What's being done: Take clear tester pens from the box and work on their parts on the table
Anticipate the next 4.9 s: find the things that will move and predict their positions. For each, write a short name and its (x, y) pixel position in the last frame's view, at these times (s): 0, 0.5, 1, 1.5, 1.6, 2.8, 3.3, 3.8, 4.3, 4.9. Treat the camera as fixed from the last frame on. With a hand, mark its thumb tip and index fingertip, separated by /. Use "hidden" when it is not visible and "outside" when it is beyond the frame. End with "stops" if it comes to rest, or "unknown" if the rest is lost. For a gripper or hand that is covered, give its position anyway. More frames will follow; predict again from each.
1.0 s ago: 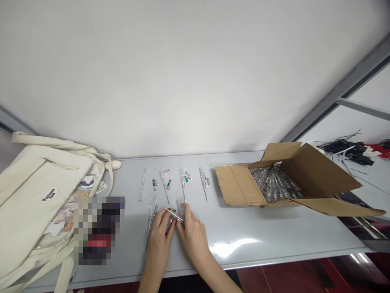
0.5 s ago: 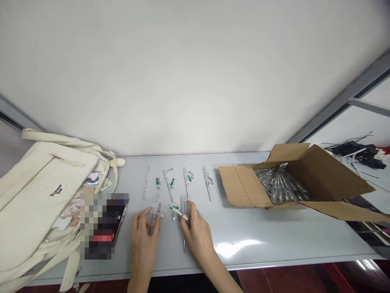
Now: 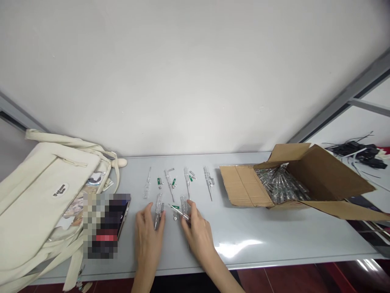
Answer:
clear tester pen screwdriver: (185, 216) (183, 215) (181, 214) (181, 213) (180, 213) (194, 215) (194, 215) (262, 193) (288, 175) (279, 181)
clear tester pen body: (158, 212) (155, 206) (151, 203) (152, 202) (152, 202) (150, 204) (150, 207) (148, 214) stops
left hand: (164, 212)/(154, 203) (165, 208)/(162, 195) (156, 208)/(158, 196) (158, 208)/(159, 196) (159, 208)/(159, 197) (162, 210)/(164, 201) (160, 212)/(162, 201) (148, 195)/(150, 186) (148, 188)/(149, 187) (148, 186)/(147, 185)
right hand: (186, 216)/(186, 202) (186, 216)/(185, 200) (183, 215)/(180, 200) (184, 215)/(178, 208) (183, 214)/(178, 208) (197, 216)/(195, 202) (196, 217)/(194, 205) (253, 191)/(251, 188) (281, 167)/(280, 179) (271, 185)/(284, 190)

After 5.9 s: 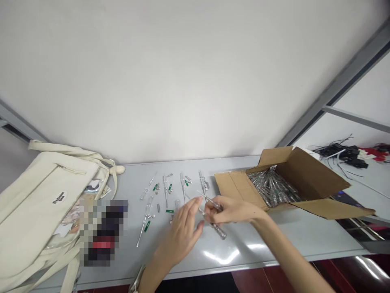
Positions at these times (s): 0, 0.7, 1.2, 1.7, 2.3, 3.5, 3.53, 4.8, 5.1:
clear tester pen screwdriver: (213, 203) (208, 198) (205, 209) (210, 210) (211, 211) (210, 216) (210, 216) (211, 213) (211, 211)
clear tester pen: (213, 225) (173, 191) (173, 203) (174, 204) (175, 205) (174, 202) stops
left hand: (199, 221)/(202, 200) (178, 192)/(182, 190) (184, 200)/(177, 207) (186, 201)/(178, 208) (184, 203)/(180, 210) (182, 204)/(183, 210) (182, 204)/(183, 210) (183, 207)/(180, 206) (183, 208)/(180, 206)
right hand: (212, 218)/(219, 222) (201, 192)/(196, 196) (207, 209)/(204, 216) (209, 212)/(220, 221) (209, 212)/(221, 224) (207, 216)/(217, 230) (207, 216)/(217, 230) (212, 213)/(216, 220) (213, 213)/(214, 216)

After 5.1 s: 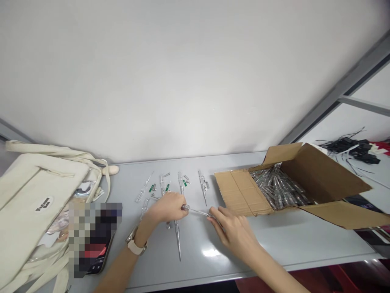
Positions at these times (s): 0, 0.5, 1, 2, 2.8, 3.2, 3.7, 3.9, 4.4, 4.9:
clear tester pen screwdriver: (210, 216) (211, 216) (212, 215) (218, 220) (221, 224) (214, 219) (212, 223) (218, 224) (220, 224) (214, 221)
clear tester pen: (172, 203) (173, 204) (173, 203) (182, 203) (184, 203) (189, 209) (183, 209) (183, 207) (191, 205) (186, 203)
left hand: (180, 211)/(176, 210) (182, 210)/(178, 209) (182, 210)/(178, 206) (190, 209)/(186, 213) (191, 207)/(188, 212) (198, 214)/(195, 220) (193, 210)/(194, 209) (191, 208)/(194, 212) (193, 210)/(198, 219) (186, 208)/(194, 212)
right hand: (212, 217)/(213, 220) (213, 216)/(216, 221) (214, 218)/(216, 220) (222, 223)/(220, 224) (217, 223)/(226, 235) (206, 213)/(213, 225) (211, 223)/(213, 225) (214, 221)/(213, 217) (216, 221)/(216, 225) (213, 220)/(210, 213)

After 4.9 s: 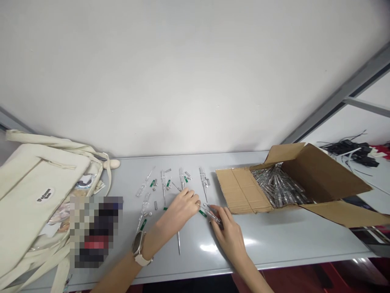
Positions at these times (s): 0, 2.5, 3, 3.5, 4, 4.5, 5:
open cardboard box: (293, 183) (293, 183) (293, 183) (293, 183) (293, 183) (293, 183) (302, 169)
clear tester pen screwdriver: (214, 216) hidden hidden (307, 278) (321, 275) (268, 218) (286, 198)
clear tester pen: (188, 199) (205, 230) stops
clear tester pen: hidden hidden hidden hidden (278, 182) (211, 188) (207, 193)
left hand: (187, 203)/(194, 207) (197, 198)/(193, 192) (256, 185)/(255, 188) (264, 182)/(265, 180) (279, 189)/(273, 190) (211, 199)/(206, 201) (206, 202)/(200, 205)

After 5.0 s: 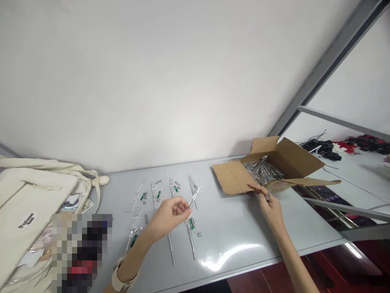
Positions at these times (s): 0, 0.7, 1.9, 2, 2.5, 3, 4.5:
open cardboard box: (274, 169) (275, 166) (268, 157) (268, 157) (267, 159) (266, 159) hidden
clear tester pen screwdriver: (267, 197) (267, 195) (258, 187) (286, 185) (253, 184) (264, 186) hidden
right hand: (258, 194)/(250, 186) (258, 189)/(261, 179) (249, 180)/(252, 170) (268, 179)/(284, 167) (248, 178)/(244, 174) (252, 180)/(263, 168) unknown

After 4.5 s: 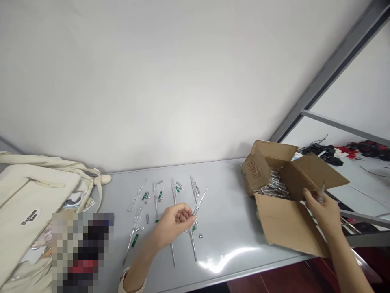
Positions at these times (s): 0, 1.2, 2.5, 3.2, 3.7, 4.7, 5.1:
clear tester pen screwdriver: hidden (283, 185) (192, 201) (191, 201) (190, 201) (193, 206) (191, 206)
clear tester pen: (197, 207) (183, 197) (162, 189) (162, 189) (161, 188) (163, 190) (161, 191)
left hand: (197, 217)/(192, 221) (184, 199)/(188, 200) (164, 186)/(163, 187) (164, 185)/(163, 187) (163, 185)/(163, 187) (168, 185)/(166, 187) (168, 186)/(166, 189)

